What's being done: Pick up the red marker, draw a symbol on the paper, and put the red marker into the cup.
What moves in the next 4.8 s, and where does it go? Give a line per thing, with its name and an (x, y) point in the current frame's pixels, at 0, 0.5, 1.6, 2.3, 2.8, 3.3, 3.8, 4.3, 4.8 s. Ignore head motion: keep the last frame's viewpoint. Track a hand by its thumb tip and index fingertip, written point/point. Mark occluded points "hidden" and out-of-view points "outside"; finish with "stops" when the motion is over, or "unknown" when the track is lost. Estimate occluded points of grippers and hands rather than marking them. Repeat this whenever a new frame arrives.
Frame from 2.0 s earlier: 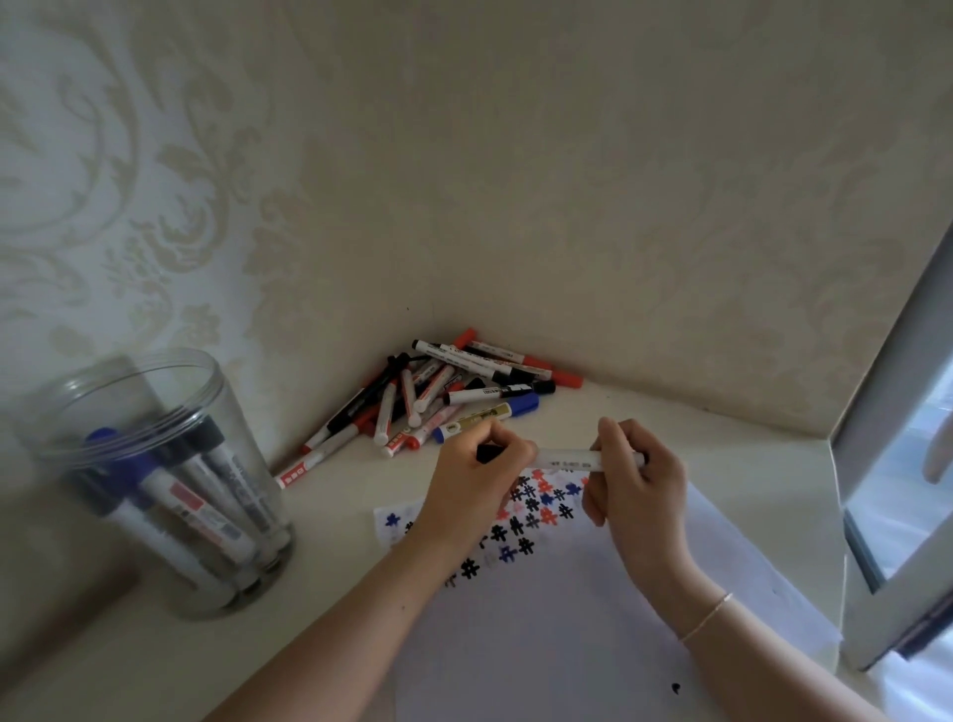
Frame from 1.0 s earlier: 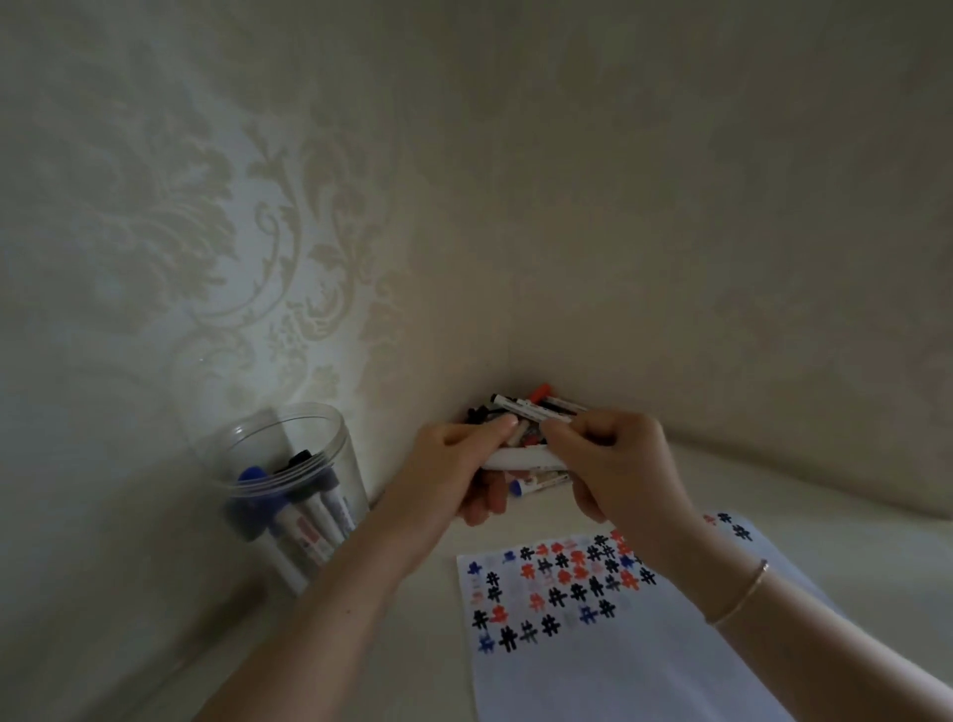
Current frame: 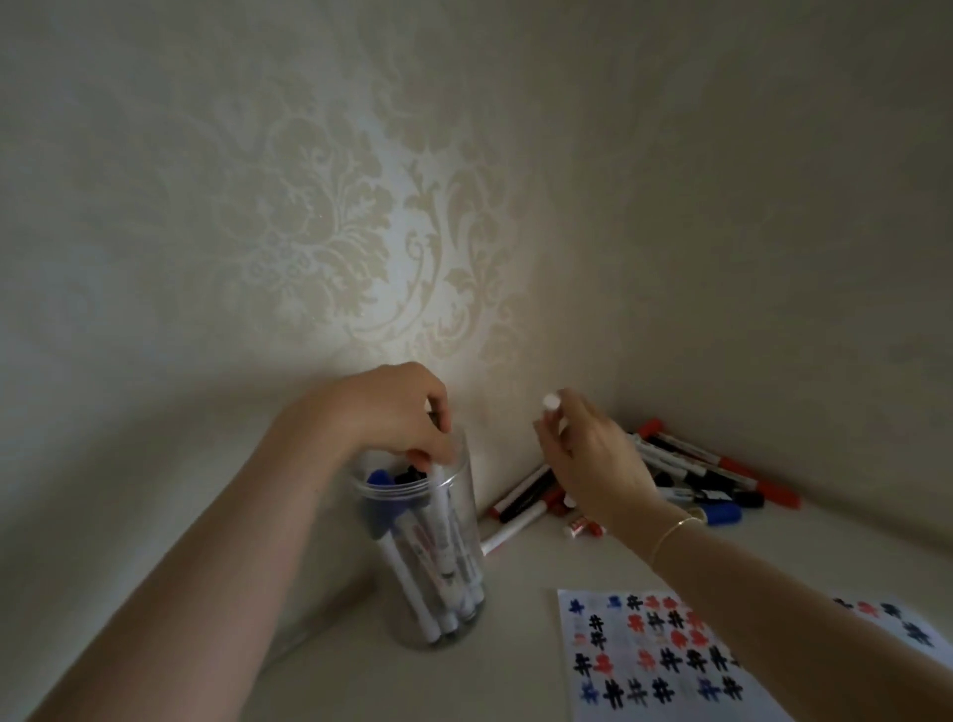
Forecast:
white marker with black cap: (442, 514) (468, 519) stops
white marker with red tip and label: (560, 435) (637, 401) (765, 498) (834, 537) (876, 618) (849, 625) (853, 621) (852, 623) (868, 605)
red marker cap: hidden (583, 445) hidden (660, 568) (686, 583) (686, 583) (686, 583) (686, 583) (680, 571)
left hand: (456, 452)/(449, 436) (625, 449)/(602, 453) (733, 534)/(750, 574) (652, 565)/(693, 528) outside/(735, 620) outside/(736, 617) outside/(736, 617) outside/(736, 617) (712, 598)/(690, 535)
right hand: (541, 414)/(548, 422) (604, 376)/(624, 391) (697, 492)/(725, 519) (783, 498)/(779, 514) (786, 607)/(816, 634) (784, 620)/(803, 645) (800, 626)/(828, 647) (795, 626)/(815, 650) (820, 563)/(807, 561)

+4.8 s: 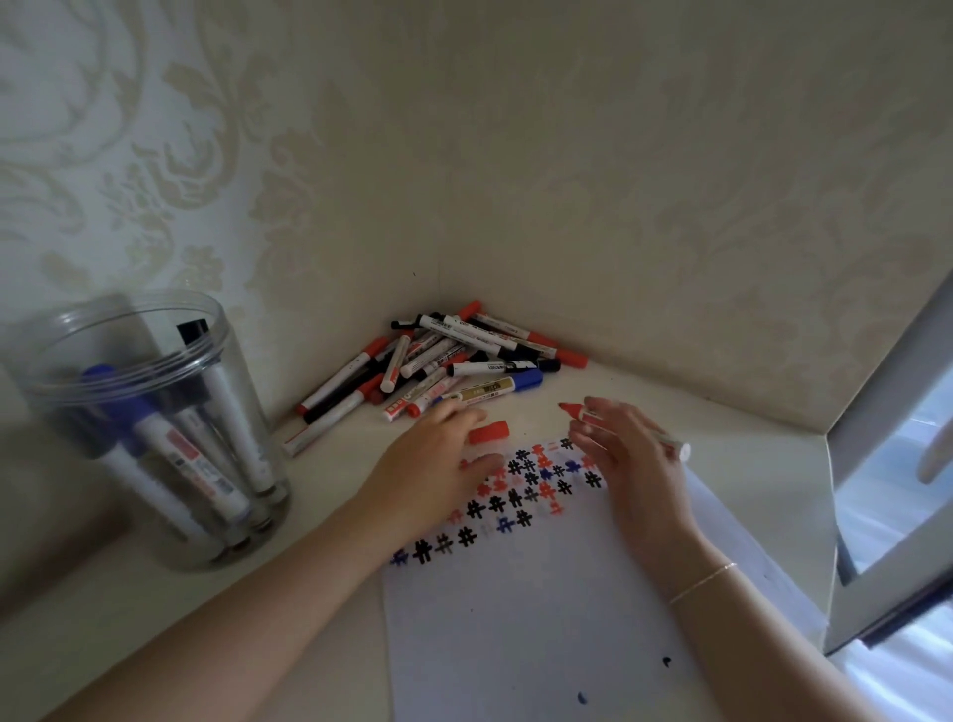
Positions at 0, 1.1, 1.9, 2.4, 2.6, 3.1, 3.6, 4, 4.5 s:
white marker with red tip and label: (625, 430) (576, 448) (547, 434) (189, 177) (83, 213) (238, 439) (227, 444) stops
red marker cap: (487, 433) (507, 459) (324, 289) (55, 41) outside (195, 352) (202, 394) stops
white marker with red tip and label: (396, 362) (396, 362) (396, 362) (396, 362) (393, 347) (383, 303) (420, 264) (523, 347) (660, 406)
left hand: (513, 450)/(497, 401) (550, 452)/(553, 449) (530, 394)/(518, 456) (106, 51)/outside outside (211, 318)/(182, 316) (407, 305)/(398, 316) (500, 376)/(524, 379) (507, 427)/(534, 391)
right hand: (596, 404)/(586, 405) (565, 414)/(566, 441) (581, 391)/(605, 446) (394, 335)/(369, 315) (392, 388)/(369, 366) (373, 278)/(375, 287) (432, 212)/(443, 227) (471, 336)/(502, 356) (616, 384)/(613, 391)

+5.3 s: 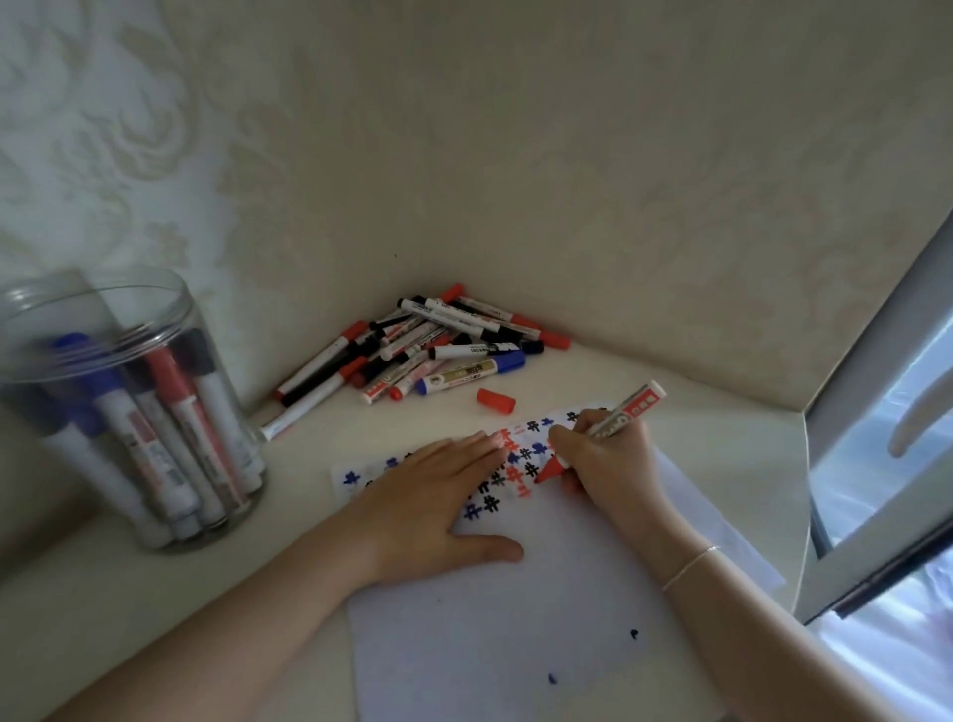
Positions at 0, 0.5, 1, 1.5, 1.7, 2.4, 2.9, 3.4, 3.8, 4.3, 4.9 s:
white marker with red tip and label: (602, 430) (596, 433) (597, 432) (630, 423) (632, 414) (597, 422) (558, 427) (458, 281) (62, 65) (100, 242) (201, 380)
red marker cap: (496, 400) (496, 400) (496, 400) (496, 400) (490, 413) (514, 419) (498, 432) (291, 255) outside (73, 113) (169, 306)
long white marker with red tip: (308, 400) (308, 400) (308, 400) (308, 400) (308, 400) (308, 400) (308, 400) (308, 400) (308, 400) (300, 369) (288, 324)
left hand: (525, 550)/(517, 431) (529, 546)/(518, 429) (526, 544)/(516, 431) (519, 486)/(517, 418) (476, 425)/(493, 381) (528, 432)/(532, 413) (538, 420)/(542, 444) (411, 256)/(422, 332) outside (124, 115)/(81, 117) (149, 189)/(134, 235)
right hand: (554, 436)/(565, 454) (556, 444)/(566, 461) (557, 442)/(568, 457) (573, 402)/(590, 421) (602, 385)/(594, 389) (582, 403)/(584, 421) (603, 385)/(611, 425) (482, 213)/(511, 272) (261, 229)/(264, 274) (303, 380)/(271, 381) (275, 320)/(282, 307)

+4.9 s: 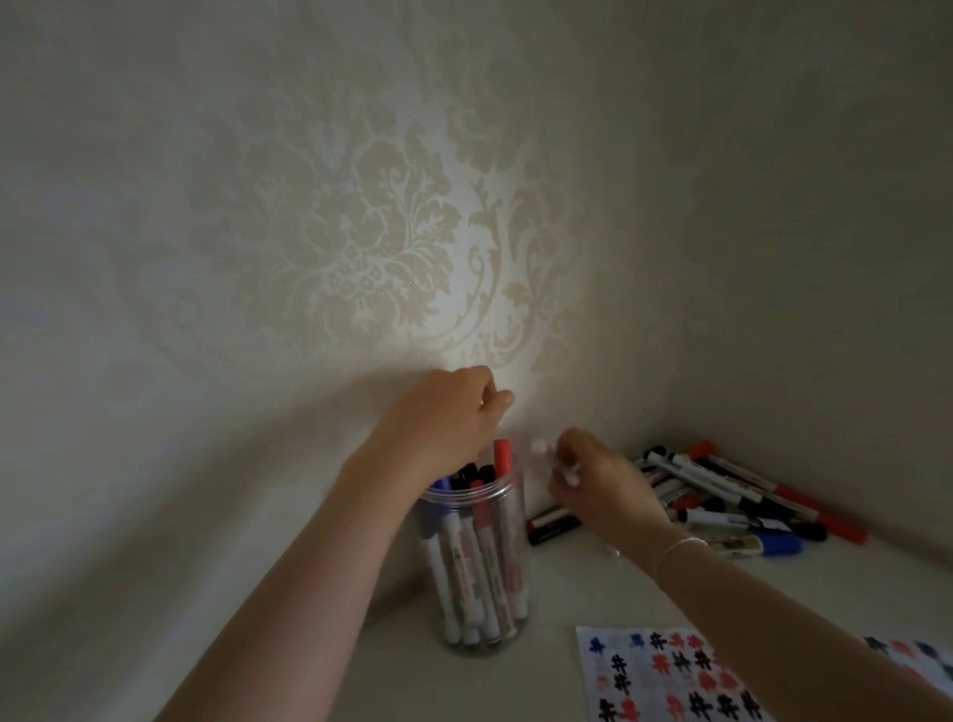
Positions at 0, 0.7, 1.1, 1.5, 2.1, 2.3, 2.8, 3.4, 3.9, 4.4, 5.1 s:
long white marker with red tip: (570, 476) (719, 413) (837, 483) (936, 508) outside outside outside outside outside outside outside
red marker cap: hidden (650, 444) (709, 497) (780, 560) (747, 596) (737, 606) stops
left hand: (513, 383)/(493, 408) (689, 440)/(677, 463) (791, 502)/(788, 544) (811, 525)/(841, 565) (803, 637)/(782, 587) outside/(819, 649) outside/(815, 639) stops
right hand: (554, 467)/(561, 457) (642, 398)/(684, 417) (754, 459)/(753, 481) (852, 468)/(859, 503) (842, 591)/(879, 611) (886, 652)/(913, 679) (876, 676)/(910, 708) (893, 680)/(926, 707) (876, 674)/(902, 699) (859, 630)/(898, 665) (882, 670)/(920, 695)

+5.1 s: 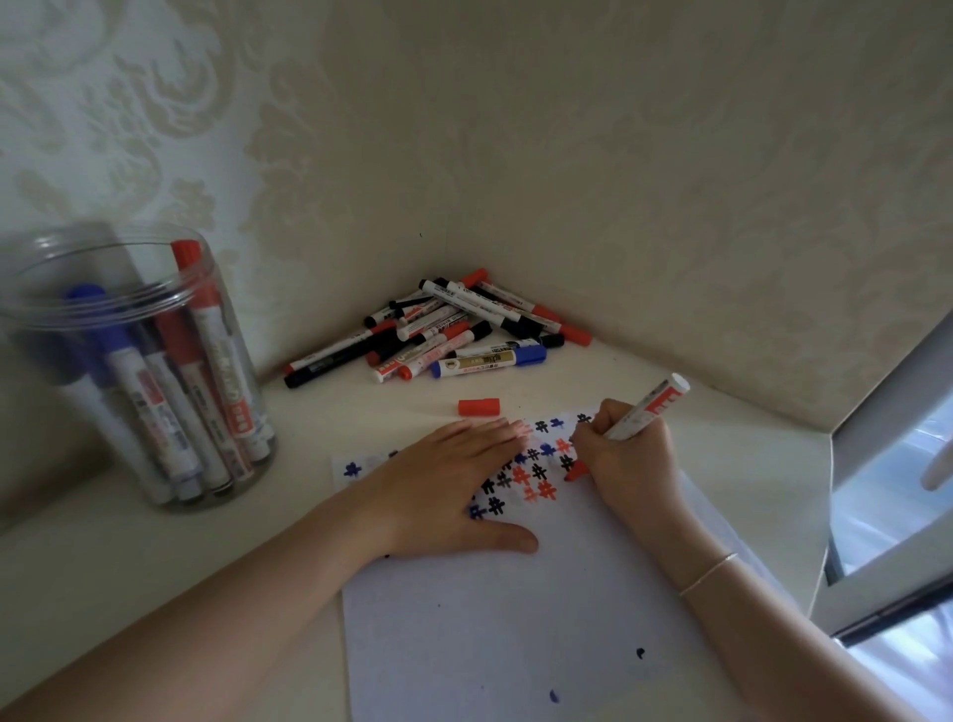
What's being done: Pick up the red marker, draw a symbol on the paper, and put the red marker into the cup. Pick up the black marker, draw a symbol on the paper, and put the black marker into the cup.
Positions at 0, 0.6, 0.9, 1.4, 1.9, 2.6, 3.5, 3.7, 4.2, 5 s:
long white marker with red tip: (628, 426) (627, 430) (631, 426) (673, 419) (626, 417) (566, 430) outside (74, 209) (177, 401) hidden
red marker cap: (478, 406) (478, 406) (478, 406) (483, 408) (512, 417) (506, 430) outside (0, 54) (146, 327) hidden
left hand: (545, 538)/(538, 420) (543, 537)/(539, 420) (543, 538)/(539, 421) (500, 421)/(491, 374) (533, 428)/(539, 392) (554, 428)/(552, 444) outside (81, 80)/(10, 69) (186, 294)/(199, 314) (190, 295)/(167, 286)
right hand: (581, 434)/(600, 445) (570, 432)/(586, 451) (574, 426)/(595, 447) (624, 380)/(629, 392) (615, 392)/(622, 412) (601, 390)/(610, 435) (226, 144)/(219, 156) (183, 230)/(157, 236) (210, 277)/(228, 284) (222, 177)/(224, 151)

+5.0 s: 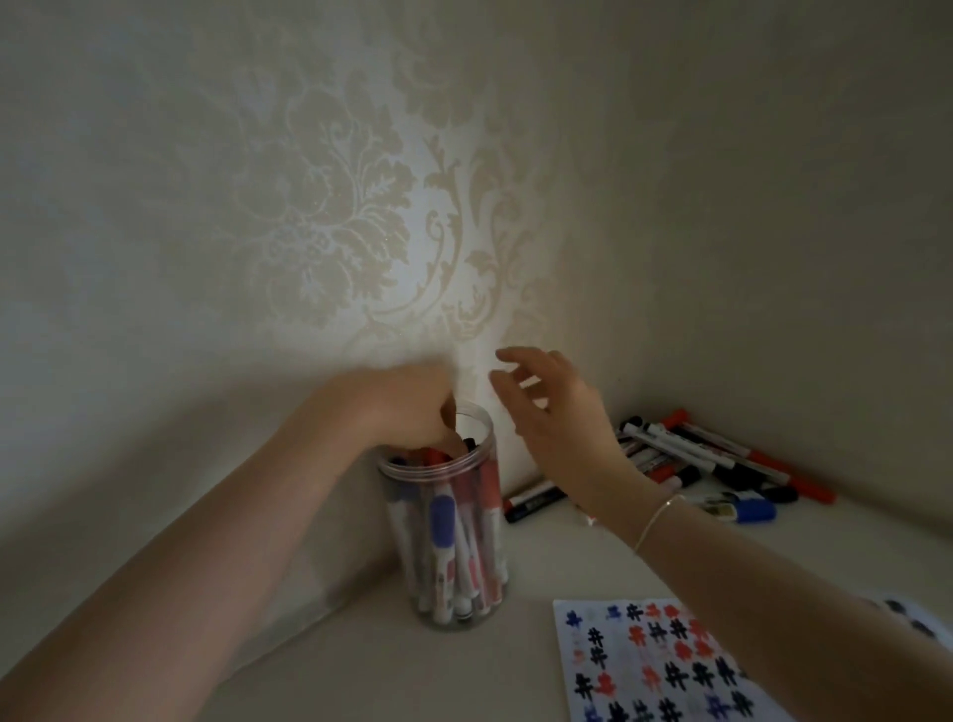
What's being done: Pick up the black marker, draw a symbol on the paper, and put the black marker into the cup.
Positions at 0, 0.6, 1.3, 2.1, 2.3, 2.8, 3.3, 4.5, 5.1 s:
all-black marker: (545, 499) (557, 495) (602, 422) (701, 446) (696, 465) (849, 472) (933, 636) (923, 644) outside
black marker cap: hidden hidden hidden (649, 487) (647, 510) (642, 538) (645, 575) (656, 585) (656, 585)
left hand: (463, 450)/(446, 441) (502, 498)/(473, 490) (603, 413)/(598, 341) (665, 494)/(638, 457) (682, 500)/(692, 501) (692, 545)/(667, 539) (673, 581)/(651, 540) outside/(776, 616) (688, 601)/(668, 559)
right hand: (496, 369)/(494, 348) (575, 488)/(564, 457) (586, 418)/(586, 412) (658, 454)/(670, 459) (637, 462)/(676, 478) (771, 446)/(758, 461) (852, 619)/(877, 652) (848, 632)/(882, 662) (871, 594)/(909, 636)

